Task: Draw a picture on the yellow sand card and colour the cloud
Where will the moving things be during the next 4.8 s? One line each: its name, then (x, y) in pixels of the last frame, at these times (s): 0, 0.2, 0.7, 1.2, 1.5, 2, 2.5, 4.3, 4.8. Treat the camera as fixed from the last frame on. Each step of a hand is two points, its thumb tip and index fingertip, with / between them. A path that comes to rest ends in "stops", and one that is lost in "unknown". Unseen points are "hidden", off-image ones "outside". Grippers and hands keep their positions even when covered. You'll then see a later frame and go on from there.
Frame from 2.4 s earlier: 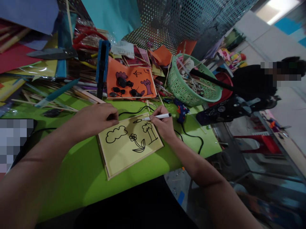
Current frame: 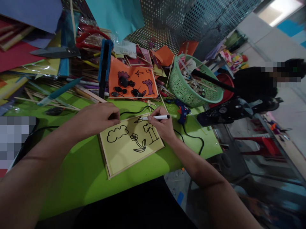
white marker with black end: (156, 118) (155, 118) (157, 118) (157, 118) (158, 119) (157, 119) (156, 119) (164, 110) (164, 112)
right hand: (148, 117)/(153, 118) (147, 118)/(152, 118) (149, 118)/(154, 119) (149, 119)/(153, 119) (151, 119)/(155, 119) (150, 119)/(155, 119) (148, 119)/(153, 119) (161, 110)/(162, 110) (161, 110)/(163, 111)

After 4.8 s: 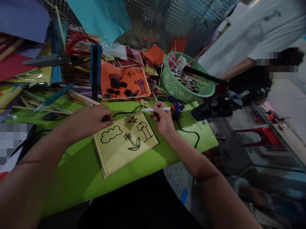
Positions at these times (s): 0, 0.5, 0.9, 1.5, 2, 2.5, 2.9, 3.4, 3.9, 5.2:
right hand: (153, 108)/(155, 109) (154, 108)/(155, 109) (151, 110)/(154, 110) (148, 111)/(151, 112) (146, 112)/(150, 113) (147, 112)/(151, 114) (147, 112)/(151, 114) (148, 112)/(152, 115) (147, 113)/(151, 115) (147, 113)/(149, 112)

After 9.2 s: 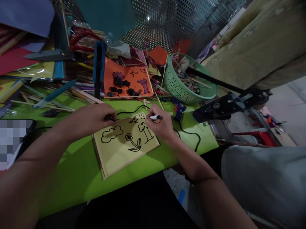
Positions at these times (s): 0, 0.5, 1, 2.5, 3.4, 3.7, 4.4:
white marker with black end: (154, 118) (156, 115) (154, 116) (192, 111) (157, 113) (161, 114) (158, 115)
black marker cap: hidden hidden hidden hidden hidden (127, 100) (139, 111)
left hand: (112, 121)/(113, 122) (112, 121)/(114, 122) (111, 121)/(113, 123) (126, 94)/(121, 94) (102, 108)/(104, 108) (128, 104)/(127, 101) (139, 113)/(139, 109)
right hand: (149, 118)/(152, 119) (149, 115)/(153, 118) (149, 117)/(151, 118) (205, 109)/(195, 110) (159, 114)/(159, 112) (165, 114)/(164, 112) (162, 115)/(160, 114)

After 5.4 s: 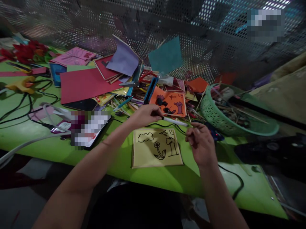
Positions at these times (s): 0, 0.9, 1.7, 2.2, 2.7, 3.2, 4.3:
white marker with black end: (174, 122) (145, 113) stops
black marker cap: (162, 117) hidden hidden hidden hidden hidden (135, 109)
purple marker cap: hidden hidden hidden hidden hidden (183, 131) (186, 137)
left hand: (159, 118)/(161, 118) (141, 98)/(140, 92) (134, 101)/(135, 101) (133, 103)/(134, 102) (131, 93)/(130, 93) (179, 132)/(176, 131) (184, 137)/(179, 140)
right hand: (194, 128)/(193, 126) (199, 131)/(200, 128) (200, 131)/(200, 129) (200, 132)/(200, 129) (200, 132)/(200, 129) (200, 135)/(189, 128) (206, 129)/(196, 133)

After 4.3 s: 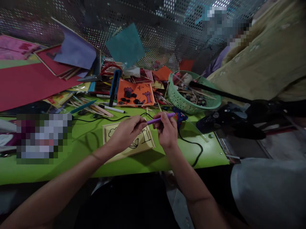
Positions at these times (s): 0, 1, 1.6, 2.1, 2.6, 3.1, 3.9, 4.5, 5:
purple marker: (161, 118) (156, 125) (160, 124) (177, 115) (154, 119) (144, 126) (134, 133) (140, 124) (154, 113)
purple marker cap: (148, 123) (145, 133) (133, 121) (123, 111) (109, 119) (111, 121) (112, 123) hidden hidden
left hand: (146, 123)/(143, 127) (148, 135)/(141, 138) (150, 133)/(143, 137) (121, 113)/(120, 117) (113, 121)/(112, 122) (112, 124)/(109, 126) (114, 127)/(112, 128) (113, 127)/(112, 128) (116, 120)/(114, 121)
right hand: (161, 112)/(157, 118) (152, 119)/(150, 127) (162, 114)/(159, 123) (179, 106)/(174, 114) (158, 118)/(155, 117) (142, 127)/(143, 124) (131, 134)/(131, 132) (139, 127)/(138, 120) (149, 116)/(151, 115)

